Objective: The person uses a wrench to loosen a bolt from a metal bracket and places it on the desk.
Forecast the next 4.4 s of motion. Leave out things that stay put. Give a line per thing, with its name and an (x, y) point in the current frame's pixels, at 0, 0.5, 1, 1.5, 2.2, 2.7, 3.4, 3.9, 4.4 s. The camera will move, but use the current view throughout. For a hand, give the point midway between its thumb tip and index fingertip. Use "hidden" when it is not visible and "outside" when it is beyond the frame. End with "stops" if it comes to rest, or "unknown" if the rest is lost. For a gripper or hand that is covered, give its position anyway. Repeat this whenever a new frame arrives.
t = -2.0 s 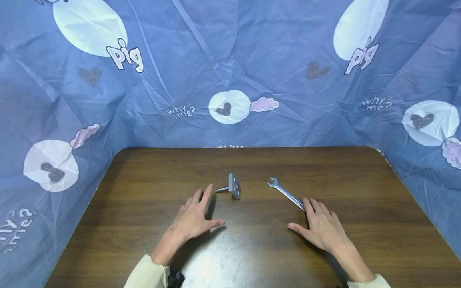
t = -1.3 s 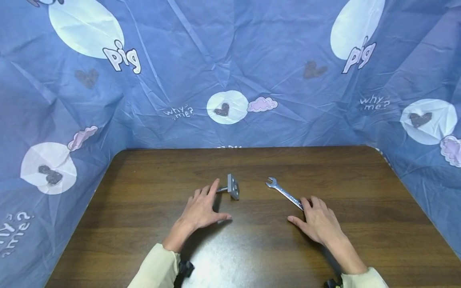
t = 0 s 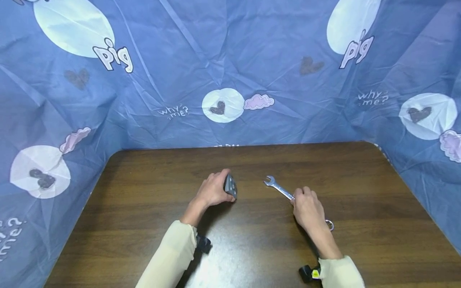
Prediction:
silver combination wrench: (297, 202) (296, 203) (299, 200) (280, 199) (269, 209) (278, 207) (278, 226) (290, 201) (272, 209)
square metal bracket with holes: (230, 186) (230, 186) (225, 188) (224, 187) (226, 190) (234, 205) (242, 254) (234, 201) (223, 191)
silver hex bolt: (233, 186) (233, 186) (227, 188) (225, 186) (228, 189) (236, 204) (243, 251) (235, 199) (226, 189)
left hand: (230, 184) (231, 186) (226, 188) (225, 187) (228, 188) (235, 205) (238, 250) (235, 201) (226, 188)
right hand: (289, 197) (287, 199) (285, 193) (265, 196) (250, 202) (257, 204) (263, 231) (269, 197) (251, 202)

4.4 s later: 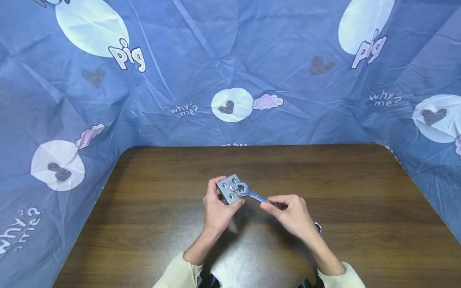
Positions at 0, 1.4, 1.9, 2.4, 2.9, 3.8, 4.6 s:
silver combination wrench: (279, 208) (279, 210) (280, 215) (279, 228) (292, 205) (277, 210) (283, 209)
square metal bracket with holes: (230, 190) (237, 201) (243, 234) (250, 263) (235, 208) (229, 195) (239, 205)
silver hex bolt: (233, 187) (239, 198) (245, 232) (252, 261) (236, 207) (233, 193) (241, 203)
left hand: (233, 187) (238, 199) (242, 232) (247, 260) (236, 208) (231, 193) (240, 205)
right hand: (258, 201) (258, 205) (263, 222) (268, 236) (271, 204) (255, 204) (260, 206)

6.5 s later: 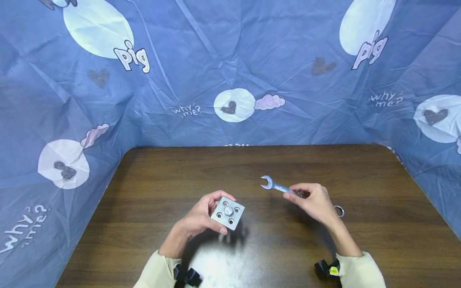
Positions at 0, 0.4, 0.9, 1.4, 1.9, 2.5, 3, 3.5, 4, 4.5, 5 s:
silver combination wrench: (302, 196) (312, 198) stops
square metal bracket with holes: (228, 214) (225, 207) (227, 205) (232, 203) (233, 205) (232, 205) (232, 203) (233, 196) (241, 192) (244, 194) (246, 199)
silver hex bolt: (228, 211) (226, 205) (229, 203) (233, 201) (234, 203) (234, 203) (233, 202) (235, 194) (244, 190) (249, 193) (251, 198)
left hand: (229, 213) (226, 208) (228, 205) (232, 202) (232, 205) (233, 205) (232, 203) (234, 195) (242, 191) (247, 193) (249, 197)
right hand: (281, 191) (291, 189) (295, 189) (294, 190) (295, 190) (295, 190) (296, 189) (273, 182) (250, 184) (245, 193) (247, 197)

